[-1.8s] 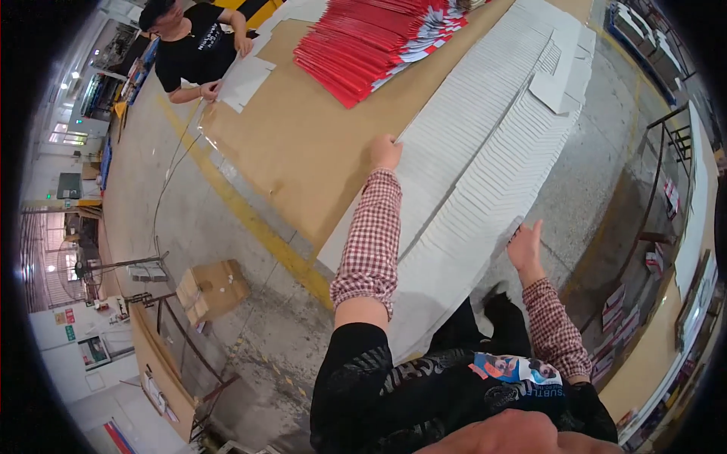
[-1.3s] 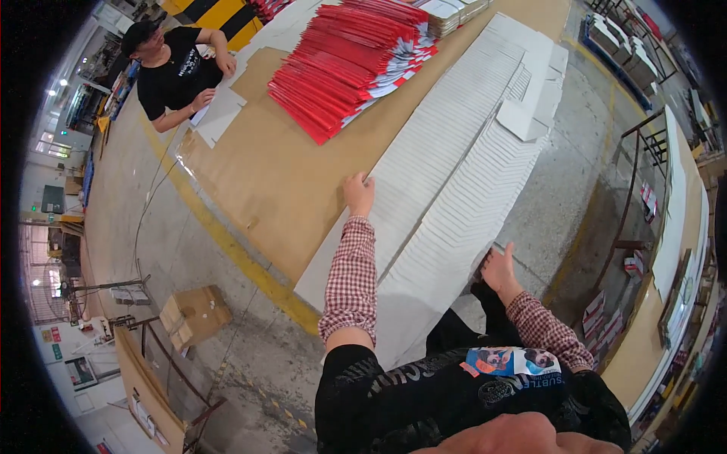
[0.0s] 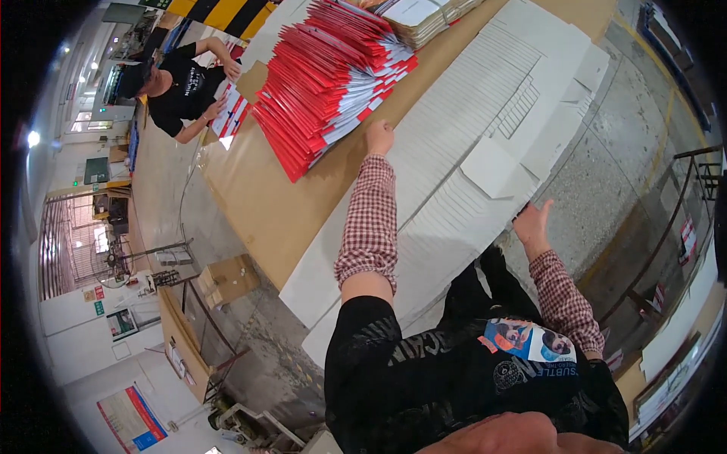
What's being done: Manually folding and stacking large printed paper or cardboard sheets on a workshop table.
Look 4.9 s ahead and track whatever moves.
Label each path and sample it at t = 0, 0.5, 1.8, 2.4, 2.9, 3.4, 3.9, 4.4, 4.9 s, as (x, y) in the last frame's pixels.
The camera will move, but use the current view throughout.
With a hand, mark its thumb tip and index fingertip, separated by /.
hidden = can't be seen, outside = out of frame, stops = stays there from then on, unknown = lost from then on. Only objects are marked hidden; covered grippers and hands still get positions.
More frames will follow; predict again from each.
fanned stack of white cardboard sheets: (445, 182) (446, 184) (448, 173) (441, 185) (429, 200) (417, 216) (461, 178) (444, 176) (440, 186)
left hand: (388, 128)/(390, 124) (389, 136)/(392, 127) (438, 231)/(419, 222) (474, 273)/(460, 278) (425, 272)/(412, 275) (406, 258)/(406, 256) (436, 255)/(418, 241) (408, 264)/(408, 262) (404, 261)/(409, 269)
right hand: (548, 196)/(513, 189) (545, 195)/(509, 191) (518, 126)/(512, 122) (467, 107)/(465, 114) (474, 90)/(472, 95) (536, 122)/(529, 117) (553, 161)/(529, 177) (537, 150)/(524, 159) (539, 152)/(532, 156)

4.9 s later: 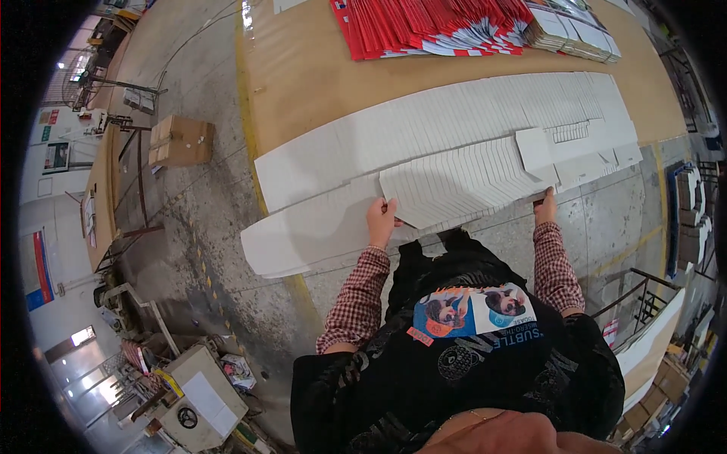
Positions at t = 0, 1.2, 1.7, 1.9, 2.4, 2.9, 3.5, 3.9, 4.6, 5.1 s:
fanned stack of white cardboard sheets: (466, 153) (432, 168) (460, 156) (467, 154) (491, 150) (501, 140) (508, 140) (507, 137) (527, 135) (520, 141)
left hand: (394, 199)/(392, 210) (385, 177)/(390, 168) (428, 160)/(431, 152) (440, 167)/(440, 160) (498, 137)/(501, 122) (499, 146)/(501, 133) (503, 155)/(498, 135) (502, 155)/(497, 135) (502, 140)/(498, 122) (571, 74)/(566, 64)
right hand: (553, 187)/(544, 186) (516, 209)/(489, 197) (534, 215)/(507, 204) (538, 214)/(511, 204) (553, 207)/(546, 203) (534, 186)/(530, 192) (557, 178)/(553, 185) (550, 177)/(546, 187) (602, 196)/(593, 195) (620, 189)/(599, 182)

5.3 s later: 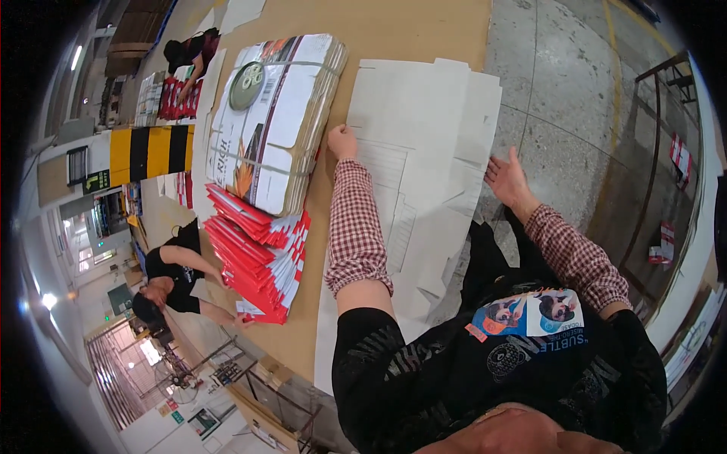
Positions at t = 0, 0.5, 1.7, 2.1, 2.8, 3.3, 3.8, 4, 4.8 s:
fanned stack of white cardboard sheets: (403, 233) (408, 233) (412, 222) (411, 223) (418, 234) (411, 227) stops
right hand: (514, 145)/(489, 158) (507, 145)/(487, 155) (496, 144)/(500, 149) (495, 146)/(502, 153) stops

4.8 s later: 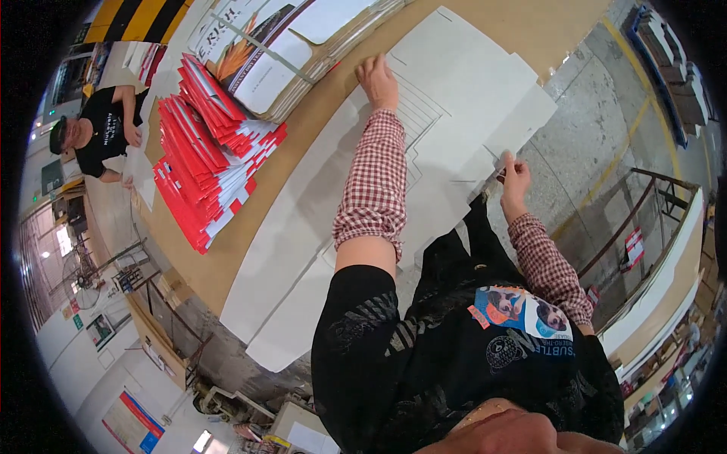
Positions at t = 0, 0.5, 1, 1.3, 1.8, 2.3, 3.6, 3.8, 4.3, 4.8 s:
fanned stack of white cardboard sheets: (392, 193) (395, 195) (362, 208) (357, 216) (352, 232) (340, 231) (342, 225) (344, 225) (346, 220) (348, 221)
left hand: (387, 63)/(382, 54) (391, 64)/(383, 60) (353, 88)/(353, 79) (324, 135)/(325, 132) (310, 163)/(310, 155) (334, 241)/(326, 232) (344, 237)/(348, 223) (345, 237)/(349, 222) (346, 238)/(350, 224) (341, 230)/(353, 219)
right hand: (509, 154)/(508, 164) (526, 153)/(505, 149) (528, 174)/(504, 180) (506, 182)/(476, 187) (510, 191)/(487, 199) (476, 204)/(460, 211) (405, 243)/(412, 235) (405, 246)/(412, 237) (384, 279)/(383, 269) (399, 263)/(393, 262)

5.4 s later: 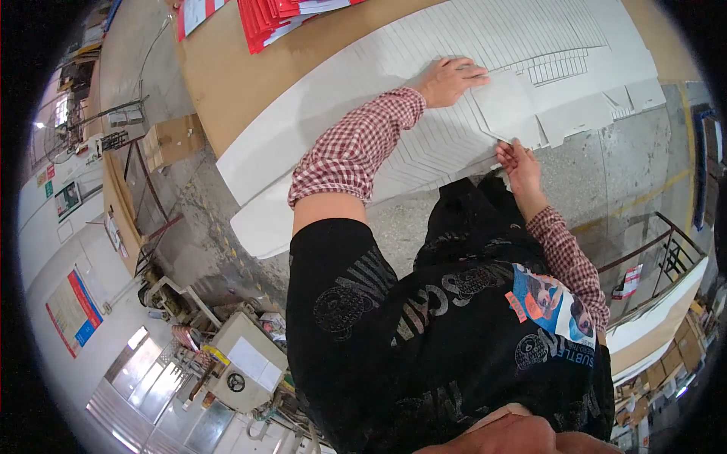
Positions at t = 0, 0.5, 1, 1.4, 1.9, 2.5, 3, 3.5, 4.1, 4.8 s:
fanned stack of white cardboard sheets: (449, 96) (447, 91) (458, 72) (458, 72) (458, 72) (458, 72) (460, 71) (467, 75) (466, 73) (470, 69)
left hand: (464, 84)/(488, 80) (457, 87)/(482, 82) (454, 89)/(478, 82) (462, 106)/(473, 81) (476, 82)/(482, 58) (510, 112)/(515, 75) stops
right hand: (517, 140)/(511, 143) (508, 141)/(506, 147) (547, 158)/(540, 166) (536, 138)/(537, 149) (602, 153)/(587, 144) (631, 121)/(604, 112) (630, 116)/(608, 108) (620, 104)/(615, 108) stops

